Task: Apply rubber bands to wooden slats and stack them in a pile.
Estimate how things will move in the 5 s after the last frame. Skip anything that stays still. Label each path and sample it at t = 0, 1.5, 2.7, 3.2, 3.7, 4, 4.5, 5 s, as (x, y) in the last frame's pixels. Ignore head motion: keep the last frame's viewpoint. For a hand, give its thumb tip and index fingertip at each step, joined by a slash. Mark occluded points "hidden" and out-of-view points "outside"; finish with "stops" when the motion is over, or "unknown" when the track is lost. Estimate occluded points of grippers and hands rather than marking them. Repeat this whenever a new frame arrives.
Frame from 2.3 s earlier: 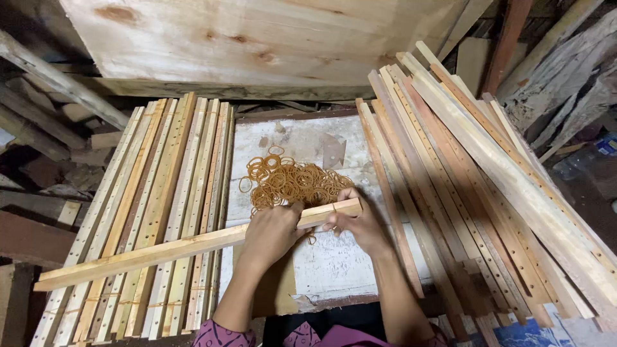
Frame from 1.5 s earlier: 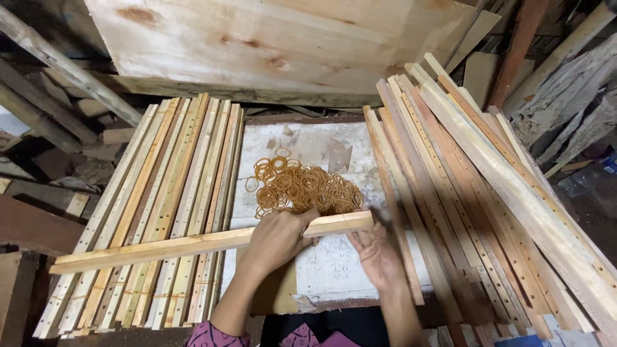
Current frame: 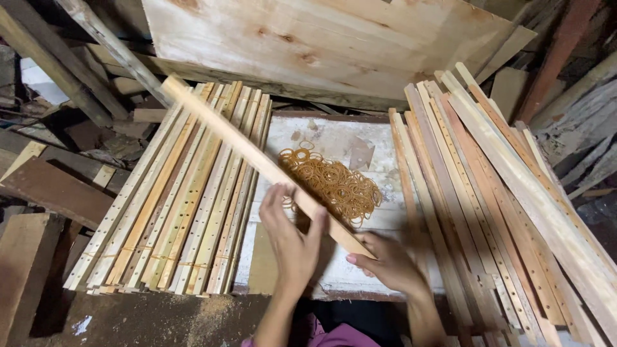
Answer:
pair of drilled wooden slats: (270, 170) (233, 207) (217, 221) (244, 218) (242, 214) (219, 219) (240, 217) (238, 218)
rubber band: hidden (110, 225) (108, 215) (109, 214) (110, 214) (110, 214) (127, 212) (120, 214)
rubber band: hidden hidden (356, 184) (377, 198) (371, 212) (370, 219) (353, 219) (359, 216)
left hand: (323, 209)/(285, 186) (214, 219)/(218, 202) (343, 227)/(336, 205) (373, 199)/(367, 202) (377, 207)/(373, 204) (328, 237)/(324, 217) (341, 228)/(338, 210) (349, 225)/(354, 202)
right hand: (351, 256)/(352, 245) (371, 187)/(384, 171) (356, 188)/(356, 184) (390, 196)/(393, 190) (371, 219)/(366, 216) (367, 225)/(378, 199) (340, 241)/(346, 214) (395, 229)/(395, 218)

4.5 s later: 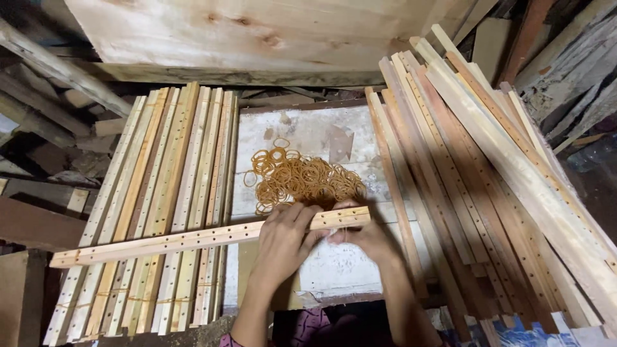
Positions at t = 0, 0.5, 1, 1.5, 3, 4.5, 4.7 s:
pair of drilled wooden slats: (212, 236) (208, 240) (202, 244) (209, 251) (148, 187) (155, 175) (155, 175)
rubber band: (78, 256) (68, 263) (61, 254) (77, 243) hidden hidden hidden
rubber band: (335, 220) (339, 218) (341, 234) hidden hidden hidden hidden
left hand: (323, 231)/(318, 212) (329, 230)/(331, 205) (320, 243)/(315, 229) (327, 270)/(322, 250) (141, 245)/(143, 219) (407, 246)/(378, 206) (399, 238)/(386, 222)
right hand: (323, 245)/(327, 214) (379, 226)/(377, 214) (349, 250)/(346, 224) (339, 273)/(344, 255) outside/(106, 330) (435, 279)/(434, 260) (417, 282)/(422, 253)

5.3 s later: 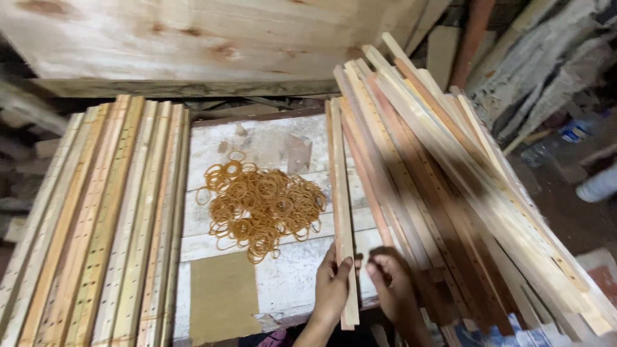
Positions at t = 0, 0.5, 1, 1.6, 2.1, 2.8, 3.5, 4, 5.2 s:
pair of drilled wooden slats: (341, 202) (291, 234) (164, 253) (150, 270) (152, 276) (153, 277) (154, 278) (157, 277) (158, 284)
rubber band: hidden hidden hidden hidden hidden (324, 206) (336, 225) (318, 227) (316, 246)
left hand: (348, 262)/(338, 242) (262, 321)/(243, 294) (73, 283)/(70, 270) (259, 243)/(260, 219) (292, 245)/(277, 234) (294, 253)/(281, 243) (293, 250)/(280, 239) (297, 250)/(284, 236) (301, 257)/(297, 237)
right hand: (369, 268)/(366, 265) (297, 222)/(301, 195) (279, 204)/(291, 189) (316, 215)/(326, 197) (313, 230)/(317, 214) (327, 213)/(327, 207) (342, 226)/(347, 211) (339, 227)/(336, 214) (346, 253)/(342, 217)

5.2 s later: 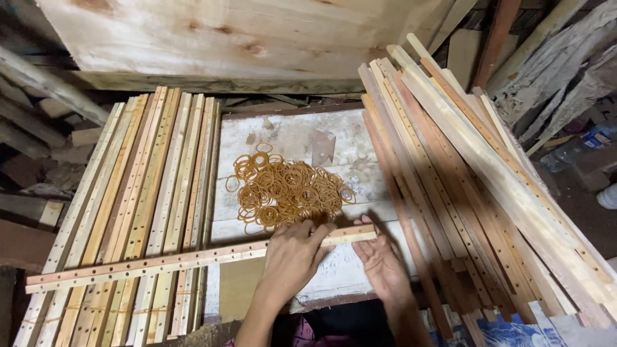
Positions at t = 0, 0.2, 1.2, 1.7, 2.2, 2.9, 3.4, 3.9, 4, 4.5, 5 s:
pair of drilled wooden slats: (204, 257) (208, 261) (216, 204) (263, 165) (302, 168) (297, 248) (192, 236) (181, 246) (182, 249) (171, 251) (180, 247)
rubber band: (345, 234) (346, 243) (353, 259) (340, 279) (324, 303) (188, 332) (59, 269) (59, 263) (62, 259) stops
left hand: (332, 243)/(328, 224) (333, 255)/(335, 232) (306, 261)/(300, 276) (320, 237)/(315, 217) (320, 248)/(321, 233) (250, 286)/(247, 263) (140, 264)/(148, 234) (296, 242)/(295, 219) (296, 248)/(293, 232) (300, 252)/(293, 232) (310, 207)/(307, 196)
right hand: (374, 243)/(369, 209) (353, 249)/(351, 231) (344, 273)/(340, 257) (342, 273)/(330, 272) (340, 255)/(327, 253) (391, 178)/(380, 166) (332, 196)/(339, 181) (344, 213)/(339, 209) (349, 217)/(345, 213) (299, 209)/(298, 200) (324, 192)/(320, 188)

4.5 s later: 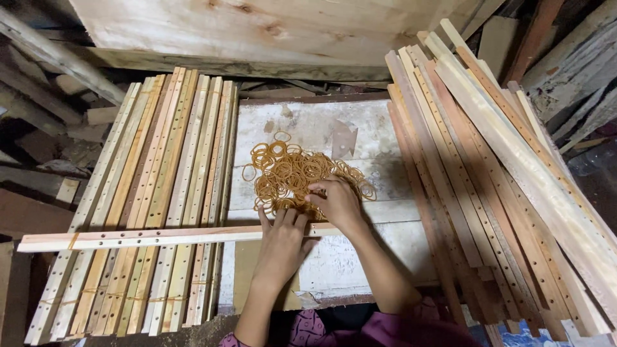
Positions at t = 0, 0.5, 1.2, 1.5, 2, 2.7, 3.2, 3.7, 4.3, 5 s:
pair of drilled wooden slats: (183, 236) (191, 233) (194, 232) (192, 234) (191, 235) (208, 233) (213, 231) (214, 238) (214, 246) (140, 205)
rubber band: (74, 240) (76, 237) (79, 235) (75, 239) (75, 240) (81, 241) (74, 246) (85, 235) (96, 227) hidden
rubber band: hidden hidden hidden (353, 170) (354, 173) (356, 219) (339, 222) (351, 242) (352, 268) (149, 268)
left hand: (312, 244)/(305, 222) (325, 198)/(322, 187) (315, 208)/(312, 201) (316, 212)/(314, 206) (324, 223)/(316, 211) (328, 238)/(323, 221) (332, 229)/(334, 207) (333, 255)/(340, 222) (337, 278)/(336, 255) (145, 232)/(149, 200)
right hand: (312, 200)/(311, 190) (339, 183)/(335, 179) (354, 170)/(353, 168) (349, 172)/(349, 162) (355, 172)/(357, 164) (360, 227)/(358, 205) (384, 253)/(376, 274) (357, 248)/(359, 234) (346, 285)/(346, 266) (146, 291)/(136, 263)

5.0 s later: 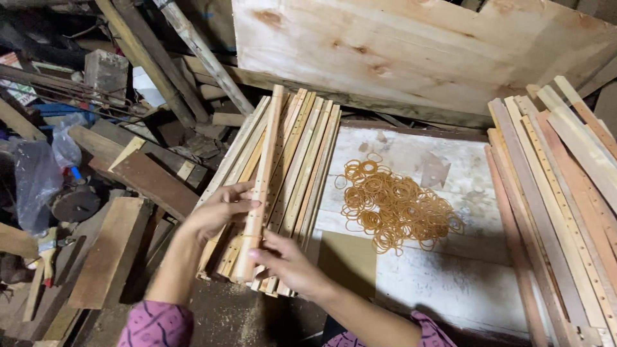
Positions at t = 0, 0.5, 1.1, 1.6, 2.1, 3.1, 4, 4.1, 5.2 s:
pair of drilled wooden slats: (262, 183) (252, 167) (271, 161) (304, 136) stops
pair of drilled wooden slats: (516, 241) (516, 241) (516, 241) (516, 241) (515, 258) (508, 233) (466, 213) (461, 215) (324, 214)
left hand: (254, 207)/(258, 184) (232, 210)/(240, 187) (259, 188)/(233, 176) (455, 293)/(453, 275) (513, 319)/(505, 313) (515, 300)/(501, 281) (423, 282)/(406, 252) (419, 279)/(404, 251) (256, 228)/(263, 200)
right hand: (250, 253)/(244, 229) (200, 287)/(191, 270) (255, 289)/(243, 262) (469, 315)/(476, 302) outside/(521, 325) outside/(521, 341) (433, 244)/(447, 216) (430, 244)/(442, 217) (465, 221)/(430, 206)

